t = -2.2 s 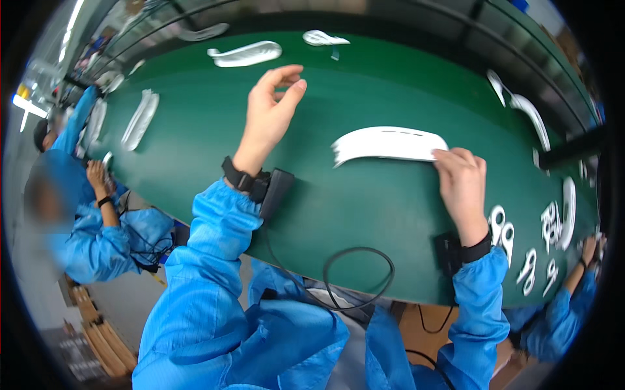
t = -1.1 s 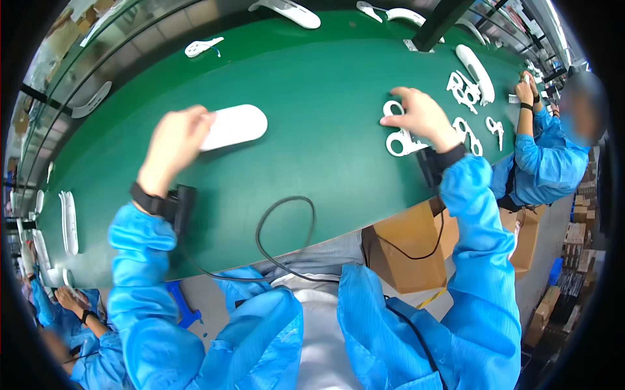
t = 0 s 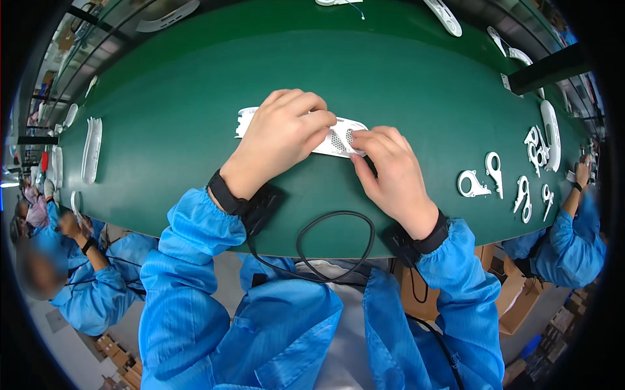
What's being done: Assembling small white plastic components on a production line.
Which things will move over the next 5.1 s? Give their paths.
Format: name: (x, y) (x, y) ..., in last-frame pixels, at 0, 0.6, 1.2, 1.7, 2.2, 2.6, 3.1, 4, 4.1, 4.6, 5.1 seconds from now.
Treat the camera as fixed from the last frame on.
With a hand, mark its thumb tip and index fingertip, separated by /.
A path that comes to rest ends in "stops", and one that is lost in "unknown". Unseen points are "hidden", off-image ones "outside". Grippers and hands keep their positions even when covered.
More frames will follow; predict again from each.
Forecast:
long white plastic shell: (305, 131) (306, 129) (309, 124) (305, 130) (306, 93) outside (432, 4) stops
long white plastic shell: (168, 18) (168, 18) (168, 18) (168, 18) (168, 18) (168, 18) outside (344, 143) (374, 155) (332, 129) (330, 108)
white ring-shaped plastic lever: (494, 171) (494, 171) (494, 171) (494, 171) (494, 171) (494, 171) (494, 171) (496, 157) (512, 142) (347, 114) (345, 117)
left hand: (323, 130)/(328, 123) (325, 140)/(334, 126) (316, 158)/(331, 126) (318, 160)/(335, 131) (227, 65)/(223, 45) (247, 21)/(241, 5) outside (325, 93)/(313, 95) (328, 81)/(318, 77) (330, 121)/(342, 94) (329, 115)/(336, 104)
right hand: (356, 159)/(354, 146) (353, 163)/(355, 150) (345, 171)/(352, 148) (355, 177)/(348, 155) (372, 127)/(368, 117) (373, 44)/(376, 25) (352, 45)/(352, 42) (491, 160)/(498, 141) (504, 150)/(510, 129) (359, 135)/(365, 122) (360, 136)/(365, 127)

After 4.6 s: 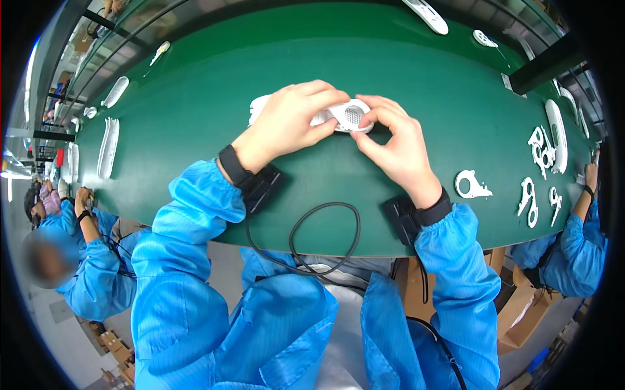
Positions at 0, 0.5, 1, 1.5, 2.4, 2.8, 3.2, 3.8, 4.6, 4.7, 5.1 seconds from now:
long white plastic shell: (312, 113) (320, 101) (322, 97) (320, 103) (318, 14) (450, 27) stops
long white plastic shell: (115, 92) (115, 92) (115, 92) (115, 92) (115, 92) (144, 71) (150, 56) (250, 141) (204, 187) stops
white ring-shaped plastic lever: (470, 185) (470, 185) (470, 185) (470, 185) (470, 185) (470, 185) (470, 185) (447, 201) (354, 176) outside hidden
white ring-shaped plastic lever: (525, 192) (525, 192) (525, 192) (525, 192) (525, 192) (525, 192) (525, 192) (525, 192) (525, 192) (525, 192) (510, 196)
left hand: (333, 123)/(344, 98) (333, 118)/(339, 108) (332, 138)/(342, 107) (322, 142)/(342, 108) (241, 89)/(229, 74) (135, 83)/(131, 67) (142, 55)/(137, 52) (245, 130)/(239, 128) (312, 164)/(318, 171) (239, 19)/(277, 31) unknown
right hand: (359, 135)/(364, 124) (361, 138)/(366, 129) (353, 143)/(362, 130) (360, 143)/(357, 128) (367, 43)/(366, 25) (522, 212)/(519, 204) (500, 226)/(504, 210) (457, 194)/(455, 174) (378, 188)/(409, 152) (495, 192)/(519, 179) (502, 203)/(515, 199)

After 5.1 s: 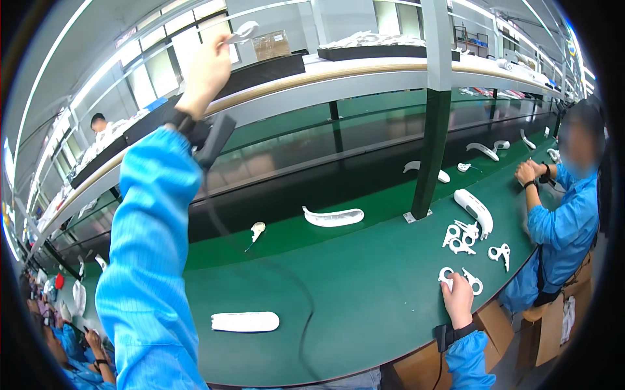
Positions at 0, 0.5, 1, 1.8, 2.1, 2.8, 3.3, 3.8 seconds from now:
long white plastic shell: (245, 321) (245, 321) (245, 321) (242, 321) (241, 319) (241, 322) (250, 237) (255, 218)
white ring-shaped plastic lever: (446, 278) (437, 283) (317, 318) (268, 320) (266, 319) (264, 322) hidden hidden
left hand: (225, 46)/(228, 39) (303, 189)/(310, 173) (309, 327)/(302, 343) (256, 319)/(260, 313) (255, 318)/(260, 313) (255, 336)/(260, 318) (262, 245)/(264, 231) (275, 245)/(269, 228)
right hand: (443, 286)/(452, 277) (439, 278)/(436, 277) (327, 323)/(332, 304) (276, 328)/(276, 323) (269, 327)/(271, 322) (274, 342)/(270, 327) (397, 289)/(396, 295) (383, 290)/(378, 289)

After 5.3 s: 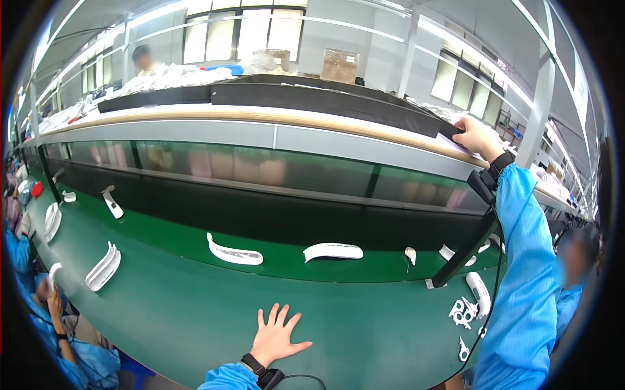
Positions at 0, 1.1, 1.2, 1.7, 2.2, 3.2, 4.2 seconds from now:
long white plastic shell: (234, 254) (234, 254) (234, 254) (234, 254) (275, 263) (306, 266) (324, 261)
white ring-shaped plastic lever: (464, 350) (464, 350) (464, 350) (464, 350) (448, 354) (440, 357) (441, 355)
left hand: (310, 345)/(297, 315) (224, 91)/(213, 86) (226, 92)/(217, 86) (186, 217)/(189, 206) (279, 265)/(276, 253) (302, 261)/(304, 250) (277, 264)/(271, 261)
right hand: (457, 139)/(458, 124) (434, 127)/(440, 119) (435, 130)/(441, 122) (462, 250)/(456, 240) (444, 355)/(445, 346) (443, 363)/(446, 356) (443, 365)/(447, 360)

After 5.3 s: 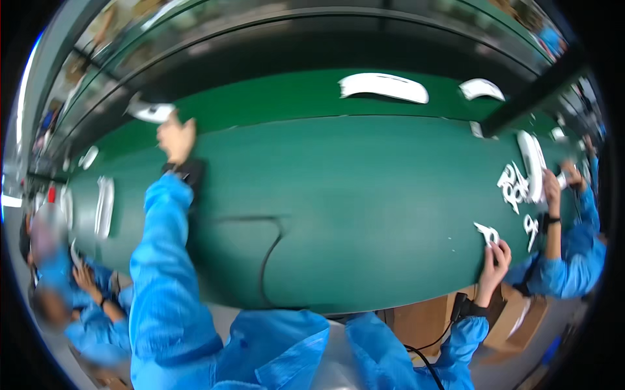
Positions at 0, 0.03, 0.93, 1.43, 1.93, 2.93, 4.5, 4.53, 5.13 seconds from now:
long white plastic shell: (384, 86) (384, 86) (418, 80) (429, 81) (424, 82) (383, 86) (321, 193) (321, 194) (317, 204)
white ring-shaped plastic lever: (487, 234) (484, 234) (437, 104) (441, 105) (436, 102) (423, 105) (396, 182) stops
white ring-shaped plastic lever: hidden hidden hidden hidden hidden (405, 82) (351, 182) (351, 183) (351, 193)
white curved cover with black insert: (151, 111) (151, 110) (160, 102) (166, 100) (226, 79) stops
left hand: (186, 114)/(172, 106) (184, 117)/(168, 109) (169, 121)/(155, 113) (166, 119)/(151, 112) (222, 90)/(219, 70) (379, 85)/(373, 68) (341, 195)/(323, 177) (341, 197)/(323, 179) (340, 202)/(320, 186)
right hand: (489, 250)/(493, 244) (485, 250)/(489, 244) (428, 120)/(430, 113) (429, 121)/(430, 114) (421, 116)/(419, 112) (417, 114)/(415, 107) (396, 194)/(387, 180) (389, 199)/(376, 183) (349, 208)/(349, 192)

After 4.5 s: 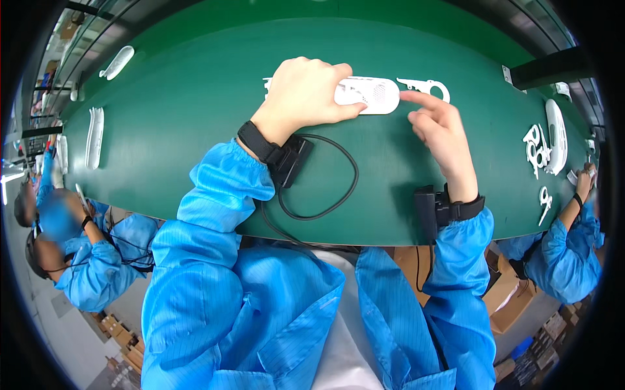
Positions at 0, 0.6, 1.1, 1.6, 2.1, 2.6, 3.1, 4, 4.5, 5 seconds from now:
white ring-shaped plastic lever: (371, 93) (367, 104) (367, 102) (369, 100) (368, 100) (363, 91) (367, 90) (359, 87) (421, 103) (489, 112)
left hand: (358, 106)/(339, 85) (357, 111)/(336, 91) (358, 103)/(337, 90) (358, 103)/(340, 84) (355, 100)/(340, 83) (358, 92)/(345, 77) (354, 91)/(338, 80) (352, 88)/(338, 73) (348, 87)/(337, 74) (347, 88)/(335, 77)
right hand: (413, 116)/(399, 98) (367, 117)/(368, 103) (386, 101)/(388, 103) (377, 120)/(391, 101) (388, 94)/(395, 93) (383, 92)/(388, 90) (405, 75)/(396, 62) (380, 82)/(370, 71) (437, 99)/(425, 87) (509, 103)/(509, 87)

